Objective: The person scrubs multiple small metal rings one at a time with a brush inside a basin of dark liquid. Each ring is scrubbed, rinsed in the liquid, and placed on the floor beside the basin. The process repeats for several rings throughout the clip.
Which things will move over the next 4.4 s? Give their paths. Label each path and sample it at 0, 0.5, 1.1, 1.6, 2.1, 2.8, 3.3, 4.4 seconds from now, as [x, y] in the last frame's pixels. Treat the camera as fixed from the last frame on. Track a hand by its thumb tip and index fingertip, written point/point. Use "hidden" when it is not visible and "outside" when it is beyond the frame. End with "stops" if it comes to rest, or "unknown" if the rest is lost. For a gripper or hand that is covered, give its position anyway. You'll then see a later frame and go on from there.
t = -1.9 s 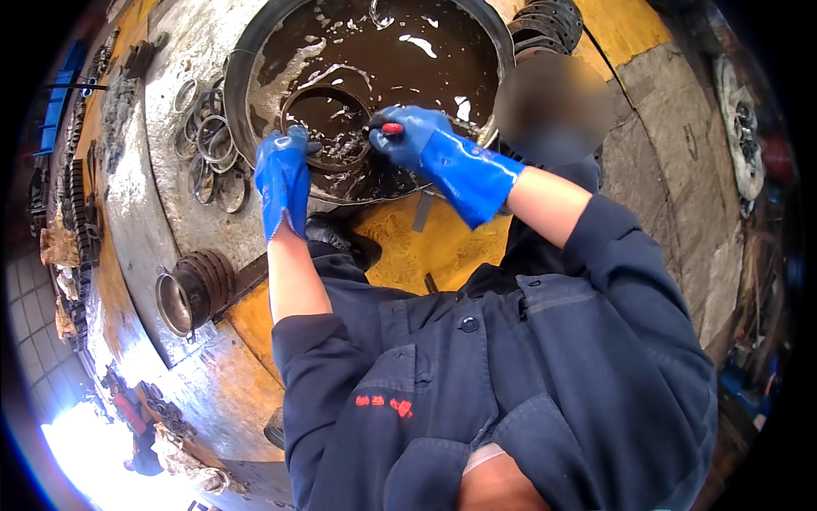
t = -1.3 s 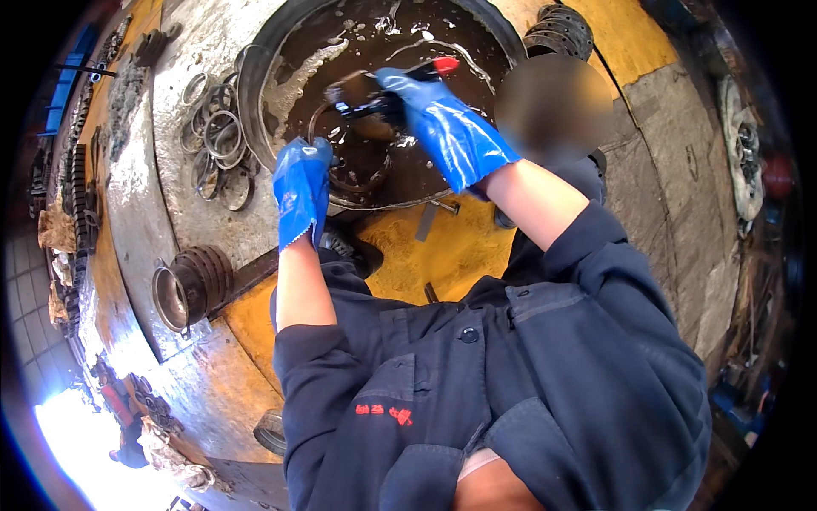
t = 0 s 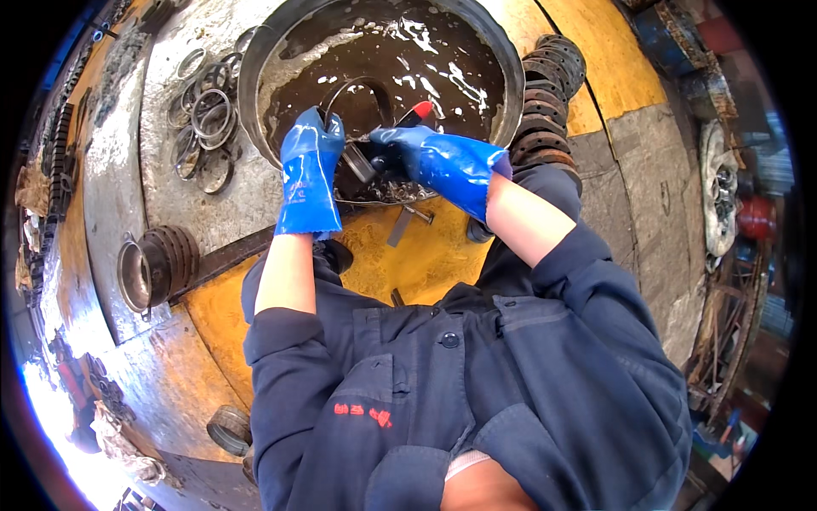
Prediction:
brush with red-tipped black handle: [383, 143] [389, 124] [390, 122] [382, 123] [388, 131] [394, 120] [426, 100] [401, 116]
large metal ring: [359, 125] [363, 133] [364, 128] [363, 128] [369, 124] [363, 117] [338, 103] [367, 124]
left hand: [333, 115]/[323, 120] [341, 118]/[328, 124] [342, 119]/[328, 124] [343, 117]/[331, 122] [352, 117]/[339, 125] [341, 114]/[331, 116] [312, 100]/[298, 105] [363, 123]/[353, 118]
right hand: [374, 134]/[367, 142] [395, 131]/[386, 108] [382, 131]/[391, 123] [374, 126]/[353, 105] [370, 132]/[371, 140] [379, 123]/[387, 130] [410, 98]/[408, 101] [399, 122]/[405, 114]

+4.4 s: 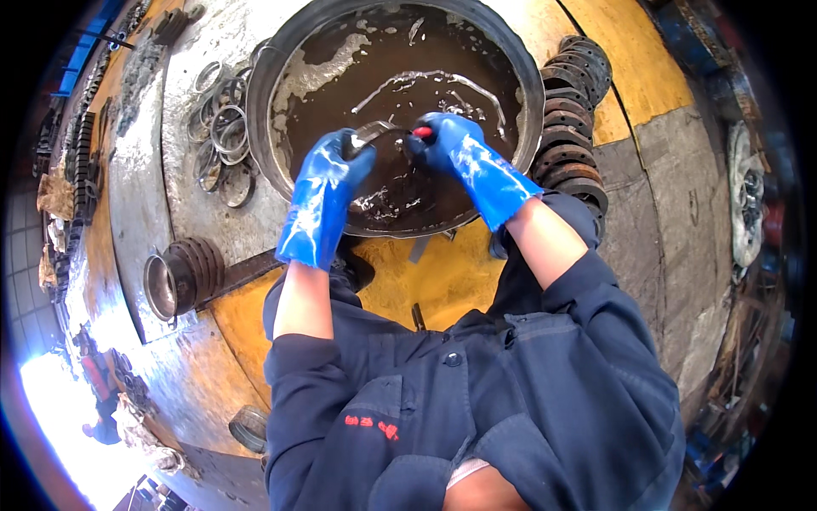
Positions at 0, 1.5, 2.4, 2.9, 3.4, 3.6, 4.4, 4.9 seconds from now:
brush with red-tipped black handle: [416, 138] [395, 151] [403, 139] [403, 165] [417, 137] [404, 162] [407, 162] [423, 139]
large metal ring: [378, 151] [364, 152] [365, 158] [368, 153] [368, 152] [369, 148] [371, 142] [347, 124]
left hand: [373, 151]/[364, 144] [366, 138]/[357, 135] [368, 140]/[361, 137] [371, 138]/[361, 137] [372, 139]/[360, 135] [369, 138]/[359, 134] [370, 135]/[358, 131] [312, 121]/[309, 118]
right hand: [414, 145]/[420, 135] [393, 151]/[399, 140] [389, 136]/[389, 117] [392, 162]/[396, 178] [401, 142]/[403, 139] [392, 161]/[392, 176] [397, 155]/[390, 170] [399, 128]/[403, 141]

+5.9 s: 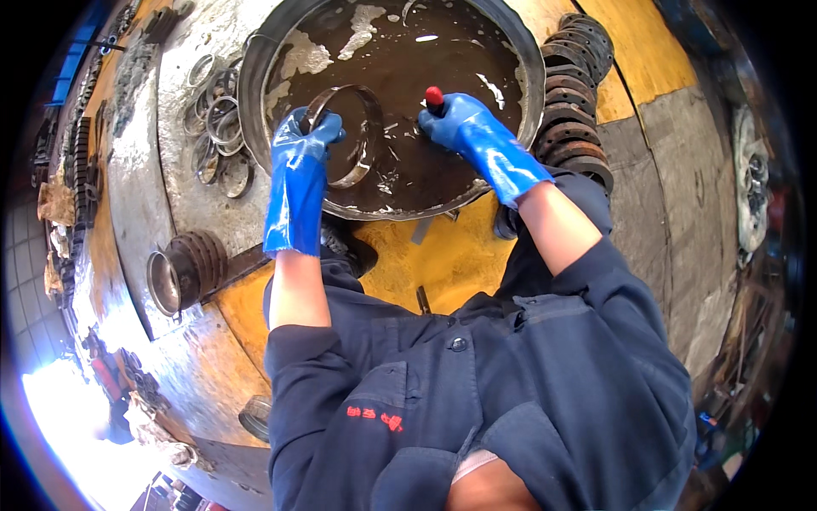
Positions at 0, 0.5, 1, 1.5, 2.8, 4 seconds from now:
brush with red-tipped black handle: [434, 112] [406, 122] [389, 148] [392, 123] [399, 114] [405, 109]
left hand: [339, 119]/[329, 111] [349, 118]/[340, 112] [358, 119]/[348, 114] stops
right hand: [419, 117]/[432, 120] [388, 125]/[394, 127] [376, 156]/[379, 154] [397, 131]/[376, 104] [392, 119]/[391, 104] [395, 115]/[398, 112]

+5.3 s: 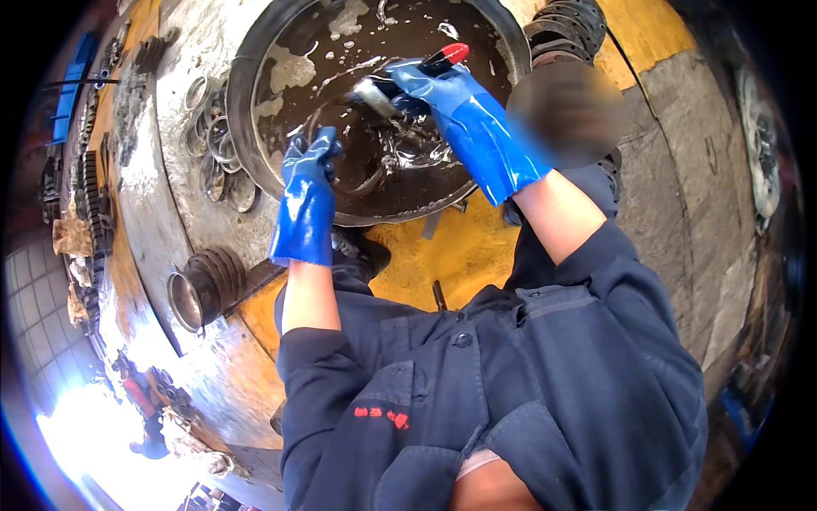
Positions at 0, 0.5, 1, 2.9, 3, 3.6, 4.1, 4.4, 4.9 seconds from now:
brush with red-tipped black handle: [406, 80] [424, 84] [398, 120] [413, 94] [410, 95] [393, 96] [365, 95] [420, 78] [411, 109]
large metal ring: [346, 147] [376, 145] [355, 159] [319, 139] [321, 137] [330, 137] [346, 149] [347, 139] [312, 119]
left hand: [329, 134]/[326, 132] [377, 159]/[369, 146] [348, 135]/[349, 137] [261, 138]/[291, 134] [261, 138]/[291, 134] [266, 138]/[287, 137] [291, 134]/[317, 137] [288, 124]/[315, 138] [246, 126]/[278, 133]
right hand: [390, 82]/[391, 89] [406, 85]/[424, 92] [390, 128]/[400, 127] [396, 100]/[405, 111] [395, 96]/[400, 110] [388, 99]/[389, 93] [356, 96]/[355, 101] [396, 72]/[393, 81] [399, 99]/[399, 115]

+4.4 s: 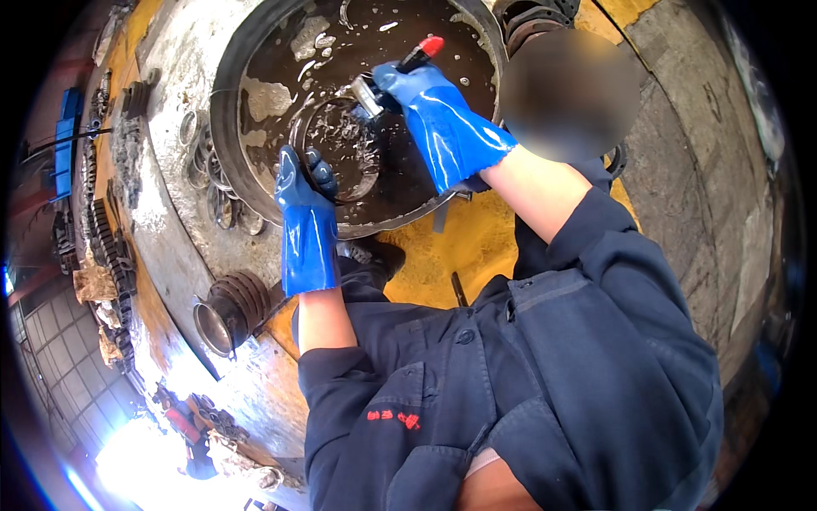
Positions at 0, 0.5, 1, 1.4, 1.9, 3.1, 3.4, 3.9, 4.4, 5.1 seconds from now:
brush with red-tipped black handle: [393, 77] [393, 109] [384, 87] [399, 71] [421, 103] [438, 137] [441, 135] [441, 136] [442, 137] [405, 125]
large metal ring: [336, 149] [296, 137] [324, 129] [346, 123] [292, 133] [278, 146] [279, 148] [293, 149] [170, 161] hidden
left hand: [275, 146]/[304, 154] [235, 157]/[266, 157] [251, 149]/[267, 164] [316, 142]/[326, 149] [269, 153]/[285, 153] [260, 168]/[276, 162] [260, 168]/[275, 160] [275, 165]/[290, 163] [191, 193]/[204, 171] [339, 133]/[314, 131]
right hand: [367, 76]/[368, 84] [379, 101]/[383, 116] [373, 76]/[371, 94] [383, 63]/[385, 78] [412, 112]/[410, 104] [427, 149]/[440, 134] [429, 147]/[440, 130] [429, 148]/[440, 137] [431, 149]/[441, 136] [417, 138]/[423, 133]

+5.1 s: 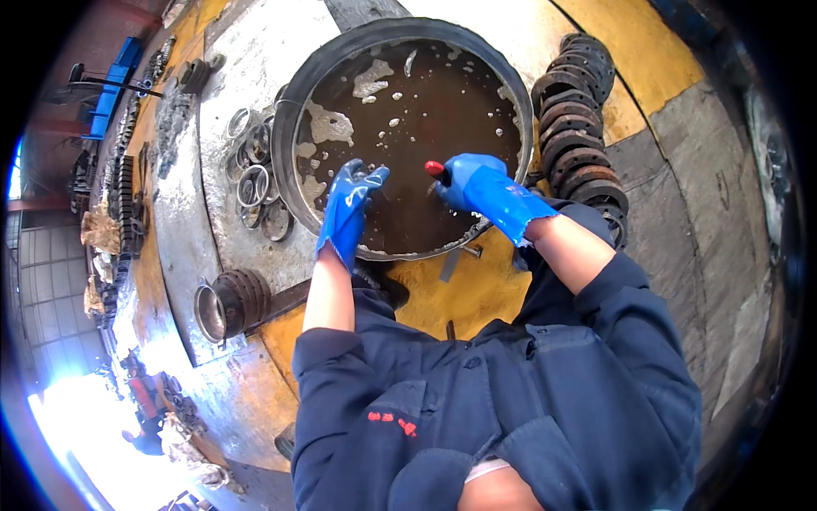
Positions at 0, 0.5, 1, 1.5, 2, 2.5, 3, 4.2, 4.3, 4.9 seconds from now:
brush with red-tipped black handle: [440, 176] [431, 208] [424, 230] [421, 239] [414, 229] [408, 146] [433, 147] [397, 178] [395, 183] [426, 224]
metal ring: hidden hidden hidden hidden [469, 162] [392, 203] stops
left hand: [384, 170]/[362, 162] [361, 141]/[360, 138] [423, 135]/[437, 126] [424, 148]/[435, 149] [446, 158]/[439, 155] [372, 198]/[369, 201] [367, 203]/[363, 208] [368, 198]/[371, 203] [367, 196]/[371, 200] [366, 196]/[365, 216]
right hand: [448, 190]/[454, 187] [453, 218]/[450, 213] [450, 242]/[446, 234] [445, 248]/[441, 241] [444, 246]/[436, 236] [399, 148]/[393, 151] [418, 143]/[423, 157] [384, 181]/[380, 185] [385, 191]/[379, 193] [430, 233]/[422, 227]

